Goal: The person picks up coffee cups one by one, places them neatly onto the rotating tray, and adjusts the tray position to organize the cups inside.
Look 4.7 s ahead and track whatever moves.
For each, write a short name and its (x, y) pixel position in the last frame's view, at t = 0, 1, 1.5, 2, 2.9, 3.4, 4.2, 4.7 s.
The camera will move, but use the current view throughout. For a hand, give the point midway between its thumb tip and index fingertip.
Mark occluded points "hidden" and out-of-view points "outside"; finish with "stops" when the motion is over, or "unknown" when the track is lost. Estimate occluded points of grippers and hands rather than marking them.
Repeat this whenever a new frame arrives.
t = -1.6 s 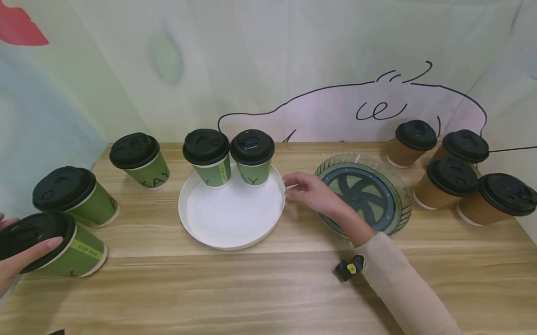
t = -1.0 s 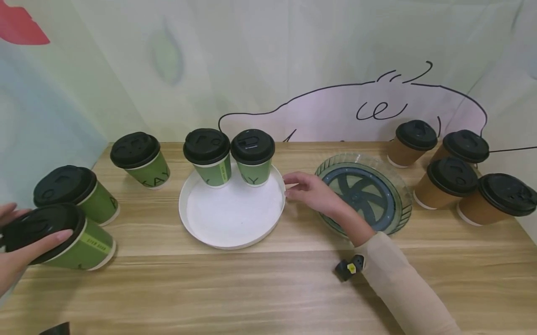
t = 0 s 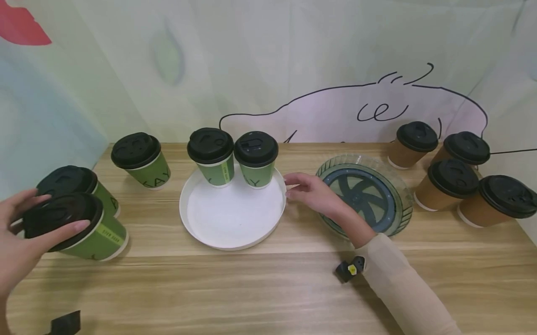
green coffee cup with black lid: (257, 159) (260, 162) (261, 163) (265, 167) (267, 169) stops
green coffee cup with black lid: (213, 156) (217, 155) (219, 154) (226, 152) (230, 151) stops
green coffee cup with black lid: (80, 228) (99, 215) (105, 213) (109, 208) (122, 192) (142, 179) (171, 168) (181, 168)
left hand: (49, 205) (74, 190) (82, 188) (87, 184) (104, 165) (125, 152) (158, 143) (168, 144)

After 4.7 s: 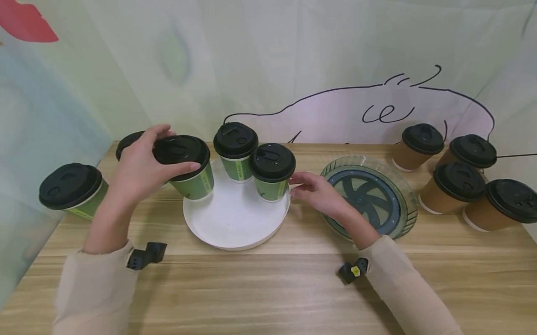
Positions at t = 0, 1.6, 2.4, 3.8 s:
green coffee cup with black lid: (186, 167) (196, 169) hidden (199, 172)

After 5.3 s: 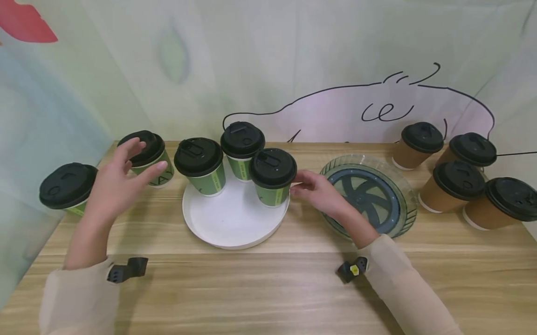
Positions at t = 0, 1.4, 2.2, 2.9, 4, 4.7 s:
left hand: (143, 149) (80, 160) (68, 171) (65, 175) (61, 180) (57, 176)

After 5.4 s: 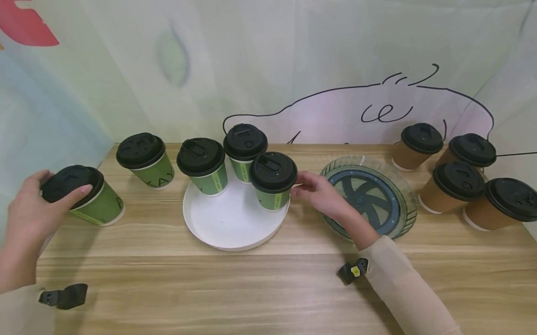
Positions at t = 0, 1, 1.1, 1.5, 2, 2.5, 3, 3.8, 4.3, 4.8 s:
green coffee cup with black lid: (85, 195) (87, 195) (86, 195) (89, 196) (95, 195) (101, 194) (109, 194) (120, 191) (133, 190) (143, 189)

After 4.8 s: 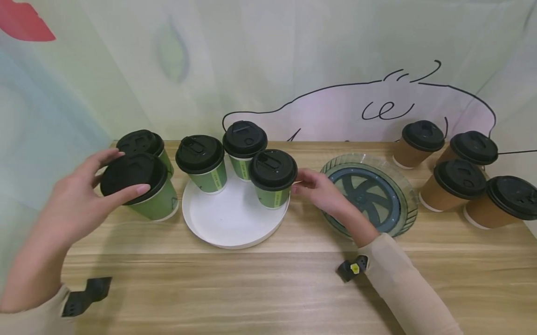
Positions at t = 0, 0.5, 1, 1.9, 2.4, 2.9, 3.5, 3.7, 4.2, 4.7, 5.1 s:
green coffee cup with black lid: (142, 187) (152, 187) (164, 187) (175, 191) (181, 192) (187, 193) (194, 198) (194, 199) (197, 203) stops
left hand: (126, 166) (137, 167) (148, 167) (159, 171) (166, 173) (173, 174) (181, 178) (183, 180) (186, 185) stops

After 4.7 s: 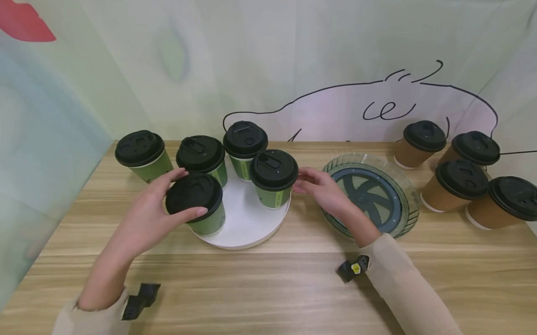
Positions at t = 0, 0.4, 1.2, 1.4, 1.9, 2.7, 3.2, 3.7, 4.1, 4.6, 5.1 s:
green coffee cup with black lid: (274, 179) (274, 179) (274, 181) (274, 182) (273, 184) (271, 191) (267, 198) (263, 202) (261, 204) (258, 206) (256, 207)
green coffee cup with black lid: (246, 149) (246, 149) (247, 150) (249, 151) (251, 150) (258, 151) (264, 153) (268, 156) (269, 158) (270, 161) (272, 163)
green coffee cup with black lid: (204, 162) (204, 162) (205, 161) (206, 160) (208, 159) (215, 157) (222, 153) (227, 152) (229, 152) (231, 151) (234, 150)
green coffee cup with black lid: (198, 204) (198, 204) (197, 203) (195, 203) (195, 200) (192, 193) (192, 186) (193, 181) (193, 179) (195, 175) (196, 174)
left hand: (187, 187) (186, 188) (179, 187) (174, 184) (161, 173) (144, 159) (136, 154) (131, 150) (125, 145) (125, 142) unknown

